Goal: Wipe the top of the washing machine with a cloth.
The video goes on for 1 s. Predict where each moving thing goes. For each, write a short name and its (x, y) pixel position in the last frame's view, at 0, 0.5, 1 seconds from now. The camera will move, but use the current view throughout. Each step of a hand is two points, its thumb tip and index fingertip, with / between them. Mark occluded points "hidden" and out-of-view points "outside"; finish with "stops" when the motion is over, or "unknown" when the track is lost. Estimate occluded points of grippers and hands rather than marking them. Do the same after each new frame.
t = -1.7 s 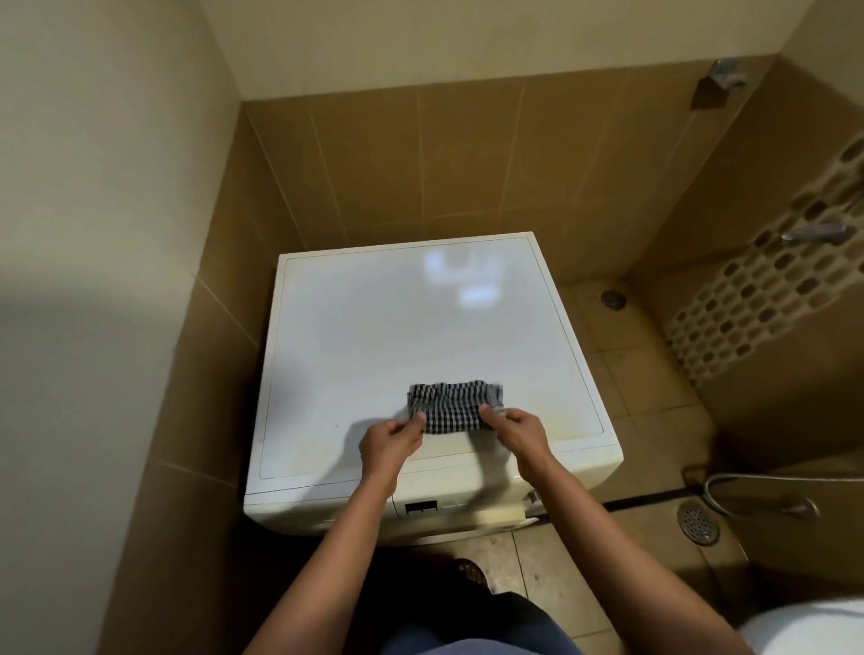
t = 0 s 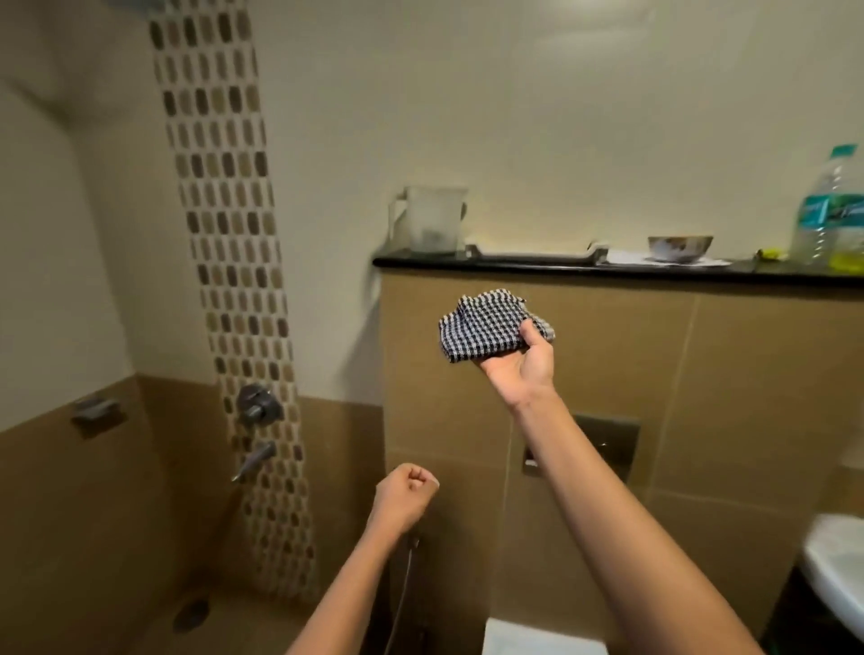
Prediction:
black and white checkered cloth: (491, 325) (548, 198) (523, 245)
left hand: (433, 484)/(433, 485) (474, 408)/(475, 408) (480, 399)/(483, 399)
right hand: (514, 322)/(489, 313) (564, 184)/(550, 176) (542, 219)/(548, 233)

